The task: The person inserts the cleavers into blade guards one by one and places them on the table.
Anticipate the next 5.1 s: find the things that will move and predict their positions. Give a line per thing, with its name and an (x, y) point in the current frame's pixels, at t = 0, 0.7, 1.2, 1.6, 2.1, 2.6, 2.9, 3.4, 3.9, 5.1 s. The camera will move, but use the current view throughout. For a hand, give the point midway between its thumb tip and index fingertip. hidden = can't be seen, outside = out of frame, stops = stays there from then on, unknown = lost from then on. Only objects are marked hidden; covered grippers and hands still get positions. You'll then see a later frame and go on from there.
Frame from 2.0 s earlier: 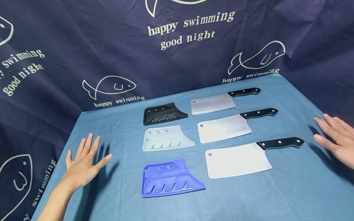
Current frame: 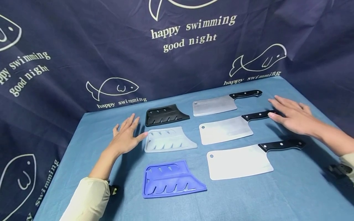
black blade guard: (165, 115) (165, 115) (165, 115) (165, 115) (165, 115) (168, 113) (169, 113) (169, 113) (170, 113) (169, 108)
steel cleaver with black handle: (223, 104) (223, 104) (223, 104) (223, 104) (223, 104) (223, 104) (223, 104) (223, 104) (223, 104) (228, 92)
left hand: (146, 125) (153, 118) (157, 112) (162, 109) (165, 111) (166, 111) (168, 112) (170, 113) (170, 114) (169, 109)

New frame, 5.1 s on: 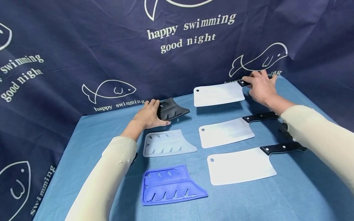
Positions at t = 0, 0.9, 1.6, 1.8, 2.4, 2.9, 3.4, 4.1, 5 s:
black blade guard: (167, 110) (165, 106) (164, 103) stops
steel cleaver with black handle: (228, 93) (229, 89) stops
left hand: (168, 111) (164, 107) (162, 103) stops
right hand: (253, 81) (260, 76) (263, 73) (264, 72) (264, 72) (265, 71) (266, 69) (268, 72) (266, 73)

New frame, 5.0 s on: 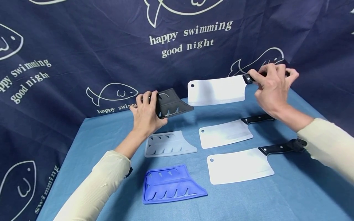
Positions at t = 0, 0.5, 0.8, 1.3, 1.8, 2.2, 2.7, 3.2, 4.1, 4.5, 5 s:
black blade guard: (166, 104) (169, 103) (170, 104) (170, 103) (174, 106) (174, 103) (172, 105) (187, 106) (187, 106) (188, 106) (189, 110)
steel cleaver with black handle: (227, 89) (221, 92) (217, 93) (218, 92) (218, 95) (217, 93) (213, 95) (203, 95) (203, 97) (203, 97) (202, 103)
left hand: (165, 105) (169, 105) (169, 105) (169, 105) (172, 107) (172, 104) (170, 107) (184, 108) (187, 107) (188, 107) (189, 113)
right hand: (262, 76) (253, 78) (249, 80) (250, 78) (247, 79) (247, 80) (243, 82) (224, 87) (220, 89) (219, 90) (214, 96)

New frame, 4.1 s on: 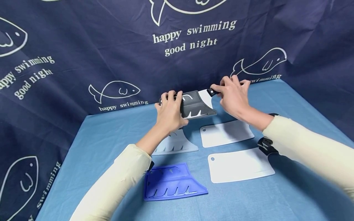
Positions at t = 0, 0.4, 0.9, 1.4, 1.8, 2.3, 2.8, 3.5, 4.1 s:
black blade guard: (190, 105) (191, 105) (192, 109) (191, 115) (191, 116) (191, 116) (187, 118) stops
steel cleaver with black handle: (206, 96) (205, 97) (204, 102) (203, 108) (203, 110) stops
left hand: (189, 106) (190, 106) (190, 112) (190, 117) (190, 118) (191, 118) (189, 116) (179, 122) (171, 134)
right hand: (222, 89) (221, 90) (216, 96) (214, 103) (215, 105) (214, 106) (214, 105) (225, 108) (240, 113)

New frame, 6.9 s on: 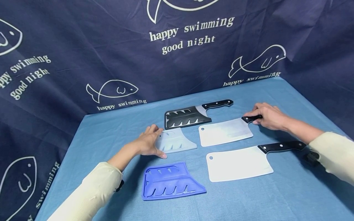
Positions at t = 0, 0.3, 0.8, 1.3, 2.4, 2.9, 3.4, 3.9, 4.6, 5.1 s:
translucent white blade guard: (168, 141) (167, 141) (167, 141) (167, 139) (165, 122) (164, 122) (164, 122) (165, 124) (170, 124) (181, 127)
steel cleaver with black handle: (235, 130) (234, 129) (235, 130) (234, 122) (234, 110) (234, 111) (234, 112) (234, 113) (227, 117) (217, 121)
left hand: (168, 142) (168, 143) (168, 143) (166, 141) (161, 124) (161, 124) (161, 124) (162, 125) (167, 126) (178, 128)
right hand: (252, 119) (253, 119) (253, 119) (260, 111) (265, 99) (264, 100) (263, 100) (265, 101) (259, 104) (242, 106)

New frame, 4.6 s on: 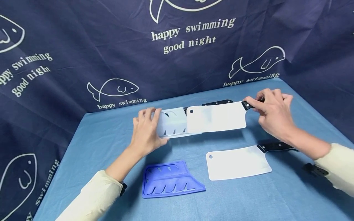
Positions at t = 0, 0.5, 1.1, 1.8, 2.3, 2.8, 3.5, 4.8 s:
translucent white blade guard: (170, 123) (182, 126) (193, 124) (193, 127) (192, 131) (192, 138) stops
steel cleaver with black handle: (227, 116) (218, 120) (210, 118) (209, 122) (208, 125) (207, 132) stops
left hand: (167, 125) (178, 127) (188, 125) (189, 128) (190, 132) (191, 139) (191, 140) (178, 168)
right hand: (258, 104) (242, 106) (231, 107) (226, 111) (225, 115) (221, 126) (221, 127) (251, 139)

